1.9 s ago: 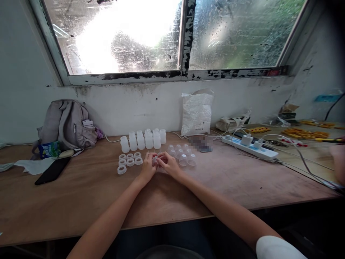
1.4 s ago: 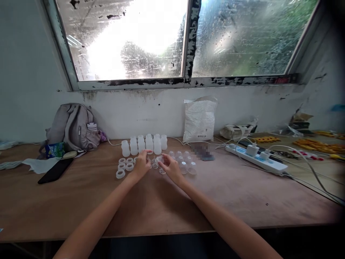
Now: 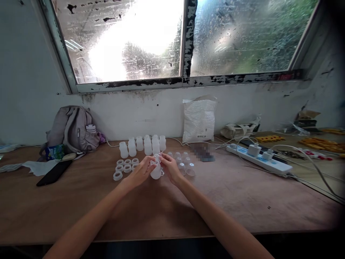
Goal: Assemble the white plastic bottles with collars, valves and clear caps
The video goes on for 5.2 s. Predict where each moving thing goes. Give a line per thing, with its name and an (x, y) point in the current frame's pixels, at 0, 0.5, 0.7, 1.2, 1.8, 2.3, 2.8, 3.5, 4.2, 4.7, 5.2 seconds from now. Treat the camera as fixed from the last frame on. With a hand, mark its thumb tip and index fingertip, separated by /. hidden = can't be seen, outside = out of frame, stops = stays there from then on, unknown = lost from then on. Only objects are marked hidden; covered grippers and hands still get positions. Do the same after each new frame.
white plastic bottle: (156, 170) (153, 173) (151, 177) (151, 182) (148, 176) (148, 175) (146, 186) (154, 184) (154, 177) (152, 181) (147, 172)
white collar with valve: (157, 158) (155, 159) (152, 162) (155, 165) (149, 161) (150, 161) (154, 169) (155, 171) (153, 168) (151, 171) (149, 162)
left hand: (155, 166)/(156, 162) (160, 175)/(156, 164) (156, 176)/(156, 169) (156, 180)/(158, 177) (153, 173)/(152, 165) (152, 174)/(153, 169) (150, 180)/(159, 177) (160, 186)/(159, 180) (158, 182)/(157, 171) (158, 184)/(157, 175) (156, 172)/(150, 165)
right hand: (160, 157)/(159, 154) (158, 158)/(156, 153) (156, 161)/(153, 156) (153, 164)/(154, 160) (158, 159)/(153, 154) (160, 158)/(155, 155) (153, 168)/(148, 166) (152, 168)/(152, 164) (150, 165)/(151, 162) (147, 172)/(145, 165) (170, 158)/(169, 154)

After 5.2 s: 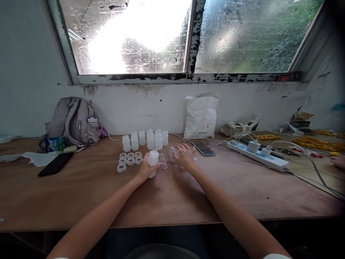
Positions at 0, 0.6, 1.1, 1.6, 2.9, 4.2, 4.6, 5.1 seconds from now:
white plastic bottle: (153, 164) (153, 164) (156, 164) (156, 165) (163, 171) (150, 179) (151, 165) (152, 166)
white collar with valve: (154, 154) (155, 155) (160, 158) (159, 157) (168, 161) (161, 171) (163, 163) (164, 166)
clear plastic cap: (174, 153) (169, 145) (165, 149) (162, 153) (170, 157) (165, 169) (168, 163) (169, 166)
left hand: (161, 164)/(155, 157) (161, 165)/(156, 158) (163, 168)/(159, 160) (164, 169)/(159, 160) (170, 177)/(168, 165) (160, 179)/(163, 168) (152, 156)/(153, 157) (148, 156)/(150, 159)
right hand: (174, 151)/(173, 148) (170, 148)/(171, 141) (168, 152)/(167, 142) (164, 156)/(162, 146) (171, 144)/(164, 151) (160, 162)/(159, 165) (163, 157)/(162, 158) (164, 152)/(161, 159)

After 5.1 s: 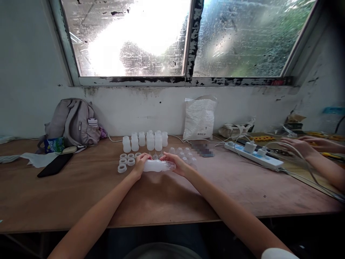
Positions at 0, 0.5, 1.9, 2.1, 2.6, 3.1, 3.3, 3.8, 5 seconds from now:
white plastic bottle: (153, 166) (155, 169) (155, 169) (159, 170) (160, 165) (154, 155) (147, 142) (142, 143) (142, 143)
white collar with valve: (164, 165) (166, 169) (165, 169) (169, 166) (170, 160) (162, 150) (155, 133) hidden (142, 135)
clear plastic cap: (170, 165) (171, 169) (170, 169) (173, 165) (174, 157) (167, 148) (159, 130) (142, 131) (142, 132)
left hand: (149, 156)/(151, 160) (148, 158)/(151, 163) (149, 159)/(153, 163) (158, 163)/(159, 164) (163, 170)/(161, 163) (155, 161)/(152, 148) (145, 155)/(140, 142) (135, 155)/(135, 154) (131, 164)/(122, 156)
right hand: (165, 152)/(162, 160) (166, 153)/(165, 163) (167, 156)/(168, 162) (174, 150)/(174, 157) (176, 147)/(176, 152) (167, 146)/(168, 144) (154, 131)/(156, 126) (140, 134)/(141, 131) (164, 164)/(167, 162)

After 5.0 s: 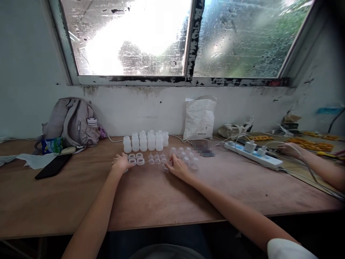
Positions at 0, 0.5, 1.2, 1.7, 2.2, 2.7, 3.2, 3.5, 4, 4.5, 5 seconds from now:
white collar ring: (123, 168) (150, 153) (160, 162) (161, 164) (161, 161) (163, 163) stops
clear silicone valve: (167, 168) (167, 163) (164, 162) (162, 164) (161, 162) (163, 164) stops
left hand: (132, 164)/(124, 156) (152, 154)/(147, 148) (163, 166)/(163, 158) (163, 167)/(163, 159) (163, 166)/(161, 156) (162, 160)/(164, 160) (162, 161)/(164, 162) stops
right hand: (166, 164)/(169, 162) (167, 166)/(166, 161) (167, 168)/(161, 155) (163, 164)/(162, 161) stops

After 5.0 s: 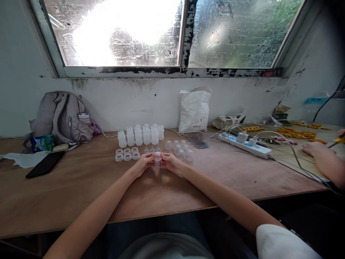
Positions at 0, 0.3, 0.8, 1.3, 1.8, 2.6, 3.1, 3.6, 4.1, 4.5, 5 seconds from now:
left hand: (156, 155)/(158, 157) (156, 155)/(158, 156) (158, 157)/(160, 157) (159, 159)/(158, 157) (157, 158)/(155, 149) (157, 158)/(158, 157) (156, 159)/(156, 157) (153, 160)/(153, 156) (154, 158)/(153, 152) (153, 158)/(153, 152) (154, 159)/(155, 155)
right hand: (160, 155)/(158, 156) (161, 155)/(159, 155) (162, 155)/(161, 157) (162, 151)/(158, 152) (160, 156)/(157, 151) (160, 158)/(160, 158) (158, 160)/(157, 158) (156, 162)/(153, 158) (160, 154)/(160, 154) (161, 154)/(160, 155) (163, 150)/(165, 152)

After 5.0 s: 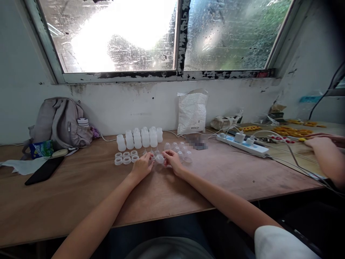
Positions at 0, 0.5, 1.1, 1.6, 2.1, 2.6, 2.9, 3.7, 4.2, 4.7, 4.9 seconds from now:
white plastic bottle: (129, 141) (130, 141) (130, 141) (130, 140) (152, 161) (155, 165) (157, 167) (156, 168) (153, 161) stops
white collar ring: (160, 159) (157, 166) (157, 166) (157, 167) (162, 152) (162, 152) (161, 154) (161, 157) stops
clear silicone valve: (161, 158) (157, 164) (158, 164) (157, 165) (163, 151) (163, 149) (162, 151) (163, 154) (163, 156) stops
left hand: (153, 162)/(154, 157) (130, 135)/(130, 134) (131, 139)/(130, 136) (131, 135)/(129, 135) (156, 153)/(154, 150) unknown
right hand: (162, 152)/(164, 154) (156, 162)/(157, 162) (157, 162)/(157, 162) (156, 165)/(157, 162) (164, 151)/(166, 148) (162, 153)/(163, 146) (161, 155)/(158, 150) (161, 153)/(160, 154) (163, 158)/(160, 152) (165, 163)/(161, 153) (165, 163)/(162, 153)

